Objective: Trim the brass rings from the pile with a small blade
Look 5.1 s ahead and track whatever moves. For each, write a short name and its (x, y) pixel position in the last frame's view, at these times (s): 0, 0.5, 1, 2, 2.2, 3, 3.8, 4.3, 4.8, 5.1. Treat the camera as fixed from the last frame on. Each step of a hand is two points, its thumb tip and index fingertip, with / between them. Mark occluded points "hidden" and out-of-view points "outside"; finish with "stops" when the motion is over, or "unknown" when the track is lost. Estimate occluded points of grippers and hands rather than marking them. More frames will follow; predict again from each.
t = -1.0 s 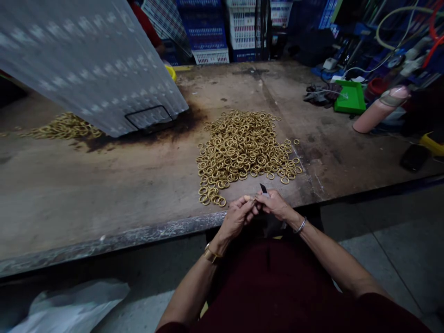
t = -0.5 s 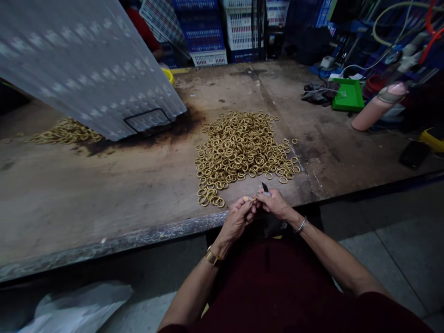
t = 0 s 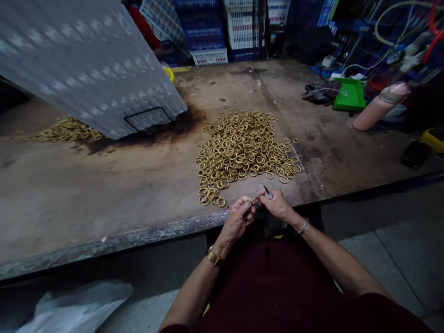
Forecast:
small blade with grey handle: (267, 192) (260, 199) (269, 174) (262, 192) (263, 189) (259, 200) (267, 177) (269, 179) (266, 183) (263, 188)
brass ring: (255, 200) (251, 203) (242, 216) hidden hidden hidden hidden hidden hidden hidden
brass ring: hidden hidden hidden (250, 197) (251, 197) (251, 199) (245, 207) hidden hidden hidden
left hand: (251, 201)/(251, 205) (252, 203)/(249, 207) (244, 201)/(247, 201) (250, 194)/(249, 200) (251, 197)/(250, 199) (249, 197)/(250, 204) (245, 200)/(245, 205) (245, 197)/(246, 203) (258, 195)/(255, 194) (255, 194)/(254, 198)
right hand: (259, 198)/(257, 201) (261, 202)/(257, 203) (269, 176)/(271, 173) (250, 194)/(255, 200) (252, 190)/(255, 197) (259, 202)/(256, 205) (267, 180)/(267, 175) (267, 183)/(269, 177) (258, 186)/(258, 185) (255, 190)/(257, 193)

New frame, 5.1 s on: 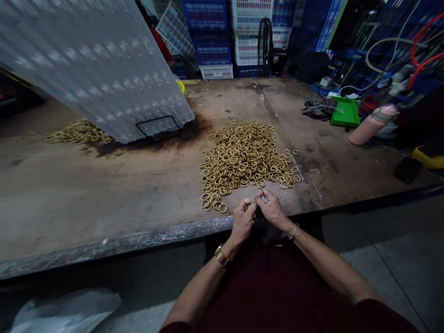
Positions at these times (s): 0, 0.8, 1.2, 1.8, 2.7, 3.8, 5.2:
small blade with grey handle: (264, 196) (267, 196) (268, 199) (260, 198) (262, 183) (264, 195) (267, 188)
left hand: (257, 202)/(255, 206) (256, 205)/(258, 210) (256, 205)/(256, 208) (250, 206)/(251, 210) (247, 202)/(247, 211) (253, 198)/(251, 200) (250, 204)/(250, 209)
right hand: (257, 198)/(258, 200) (257, 200)/(258, 204) (261, 202)/(259, 204) (264, 202)/(260, 199) (260, 186)/(261, 182) (255, 199)/(255, 200) (266, 192)/(264, 188)

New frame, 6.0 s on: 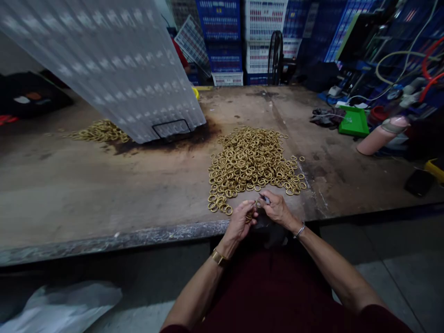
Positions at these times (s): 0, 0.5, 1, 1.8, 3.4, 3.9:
small blade with grey handle: (266, 199) (266, 203) (267, 199) (263, 210) (309, 158) (282, 167)
brass ring: (258, 204) (256, 207) (258, 207) (256, 214) hidden hidden
left hand: (254, 203)/(253, 203) (258, 205)/(256, 210) (259, 208)/(259, 211) (258, 208)/(256, 215) (270, 241)/(267, 249) (217, 203)/(206, 195)
right hand: (260, 201)/(258, 201) (258, 204)/(259, 207) (258, 202)/(260, 206) (264, 214)/(260, 213) (308, 160)/(307, 156) (281, 169)/(279, 164)

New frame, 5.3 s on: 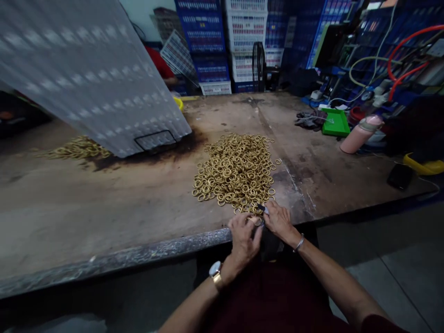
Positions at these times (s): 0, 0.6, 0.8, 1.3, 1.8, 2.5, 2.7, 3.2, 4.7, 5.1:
small blade with grey handle: (264, 209) (277, 200) (276, 202) (268, 210) (266, 211) (259, 224) (259, 225) (254, 214) (260, 213) (252, 224)
brass ring: hidden hidden hidden (256, 215) (255, 220) (250, 225) (250, 225) (232, 230) hidden hidden
left hand: (257, 225)/(257, 217) (252, 213)/(252, 208) (259, 214)/(258, 209) (256, 216)/(256, 216) (256, 220)/(256, 225) (251, 222)/(251, 227) (251, 223)/(250, 229) (231, 225)/(230, 231) (244, 219)/(245, 225) (243, 221)/(244, 227)
right hand: (266, 213)/(265, 207) (278, 203)/(276, 199) (273, 203)/(270, 200) (258, 211)/(260, 216) (256, 214)/(259, 219) (260, 228)/(255, 228) (260, 229)/(255, 228) (252, 215)/(253, 212) (251, 215)/(253, 219) (254, 225)/(248, 225)

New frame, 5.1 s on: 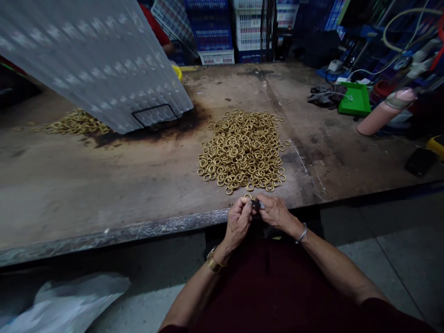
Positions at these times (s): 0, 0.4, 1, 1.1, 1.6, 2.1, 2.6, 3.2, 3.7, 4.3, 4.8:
small blade with grey handle: (259, 204) (259, 199) (260, 199) (259, 200) (264, 196) (260, 205) (259, 201) (249, 195) (256, 198) (263, 197) (259, 201)
brass ring: (253, 203) (237, 204) hidden hidden hidden hidden hidden hidden hidden hidden hidden
brass ring: hidden (252, 202) (251, 201) (251, 203) (253, 203) (252, 204) (249, 205) (228, 206) hidden hidden hidden
left hand: (252, 201)/(252, 208) (235, 199)/(236, 205) (247, 200)/(248, 204) (252, 201)/(251, 205) (253, 202)/(254, 208) (250, 201)/(250, 204) (249, 205)/(247, 210) (227, 202)/(229, 198) (244, 199)/(245, 203) (250, 202)/(250, 206) (249, 201)/(248, 205)
right hand: (261, 206)/(256, 206) (256, 201)/(257, 197) (259, 202)/(255, 197) (258, 203)/(254, 199) (254, 197)/(257, 204) (258, 206)/(255, 208) (262, 205)/(258, 204) (251, 200)/(249, 192) (256, 202)/(252, 198) (253, 198)/(255, 202) (256, 203)/(253, 204)

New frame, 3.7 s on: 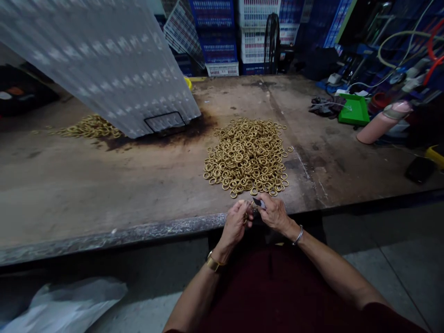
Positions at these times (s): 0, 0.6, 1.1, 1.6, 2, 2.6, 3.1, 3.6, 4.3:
small blade with grey handle: (259, 203) (266, 201) (263, 205) (262, 197) (255, 196) (270, 195) (269, 196) (261, 207) (260, 207)
right hand: (260, 206)/(256, 202) (257, 201)/(259, 206) (260, 207)/(257, 208) (263, 201)/(260, 198) (258, 199)/(254, 195) (258, 199)/(259, 202) (259, 197)/(261, 201) (260, 210)/(257, 212) (260, 211)/(255, 213)

